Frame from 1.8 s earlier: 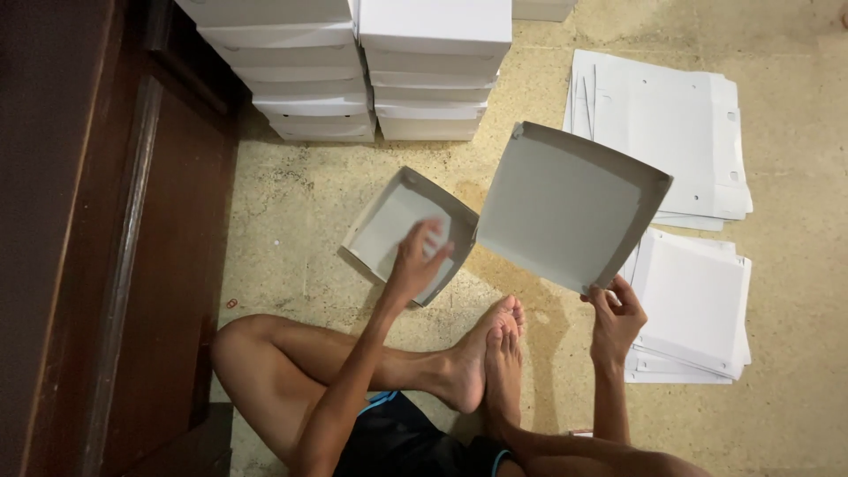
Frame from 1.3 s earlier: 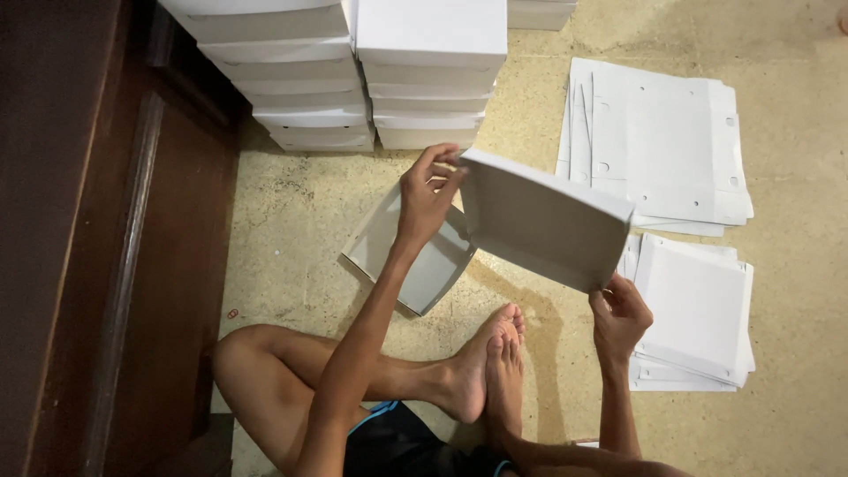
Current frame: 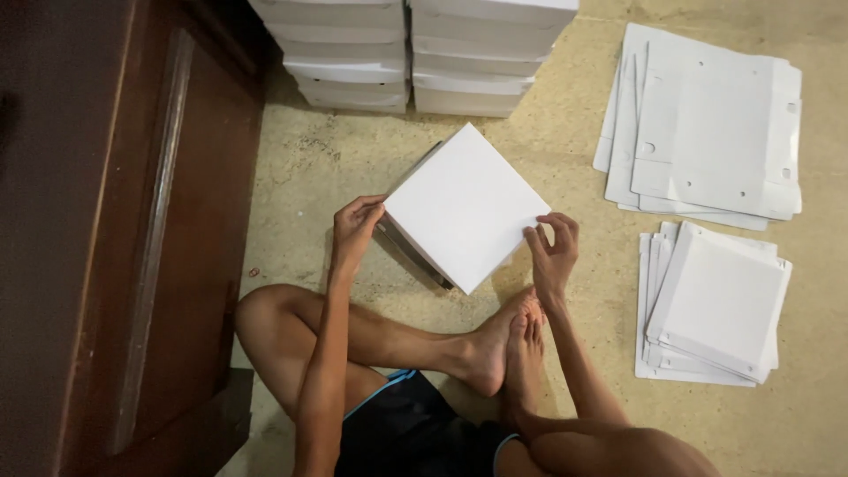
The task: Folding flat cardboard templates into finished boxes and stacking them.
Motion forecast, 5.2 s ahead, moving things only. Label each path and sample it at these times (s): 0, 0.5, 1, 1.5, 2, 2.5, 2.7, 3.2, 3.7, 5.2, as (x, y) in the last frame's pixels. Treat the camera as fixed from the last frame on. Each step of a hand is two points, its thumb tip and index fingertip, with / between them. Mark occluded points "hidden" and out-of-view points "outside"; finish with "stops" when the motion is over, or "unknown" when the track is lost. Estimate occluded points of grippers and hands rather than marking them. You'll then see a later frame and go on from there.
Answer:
white cardboard box lid: (466, 207) (445, 209) (448, 210) (447, 212) (447, 212) (459, 219) (456, 220) (456, 221) (462, 217) (460, 227)
left hand: (381, 206)/(387, 202) (367, 207)/(369, 205) (375, 216)/(372, 212) (375, 216)/(373, 213) (377, 223)/(373, 216) (400, 252)/(390, 242) (401, 260)/(391, 252) (402, 263)/(393, 254) (405, 181)/(399, 173) (403, 178)/(406, 176)
right hand: (526, 228)/(537, 221) (499, 216)/(512, 212) (508, 213)/(518, 208) (511, 216)/(519, 203) (514, 211)/(525, 194) (499, 253)/(511, 243) (496, 269)/(507, 265) (496, 265)/(508, 255) (503, 250)/(524, 226) (503, 247)/(518, 220)

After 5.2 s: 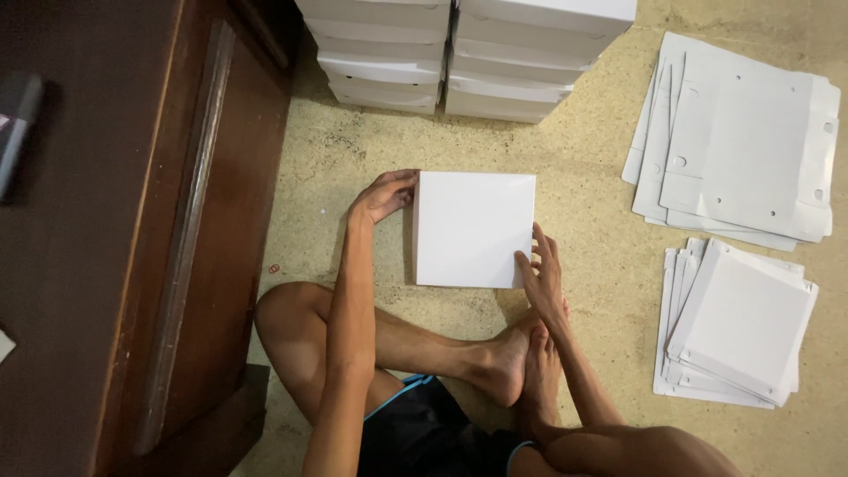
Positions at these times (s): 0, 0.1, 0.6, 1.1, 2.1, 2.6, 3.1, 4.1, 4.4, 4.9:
left hand: (419, 177)/(422, 175) (420, 176)/(423, 175) (420, 172)/(420, 167) (440, 186)/(426, 173) (453, 196)/(427, 171) (454, 197)/(427, 174) (439, 222)/(403, 188) (439, 244)/(416, 211) (442, 246)/(417, 212) (448, 248)/(425, 210)
right hand: (518, 253)/(534, 226) (518, 252)/(534, 225) (519, 250)/(535, 224) (512, 229)/(541, 181) (530, 185)/(533, 167) (535, 185)/(529, 172) (532, 218)/(550, 194) (508, 250)/(532, 221) (510, 248)/(534, 219) (515, 254)/(541, 223)

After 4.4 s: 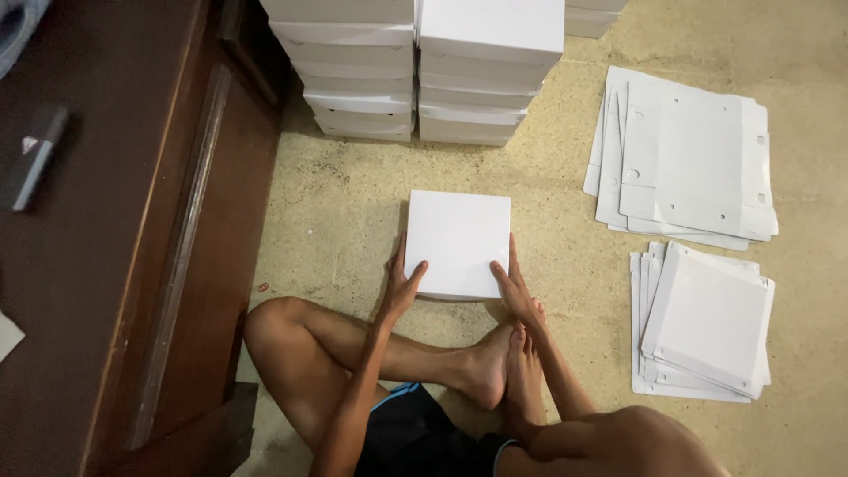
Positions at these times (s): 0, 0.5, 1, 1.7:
white cardboard box lid: (457, 244) (461, 247) (558, 155) outside
left hand: (429, 261)/(406, 232) (436, 262)/(413, 230) (421, 195)/(393, 146) outside
right hand: (493, 261)/(513, 234) (497, 265)/(519, 237) (608, 249)/(609, 190) outside

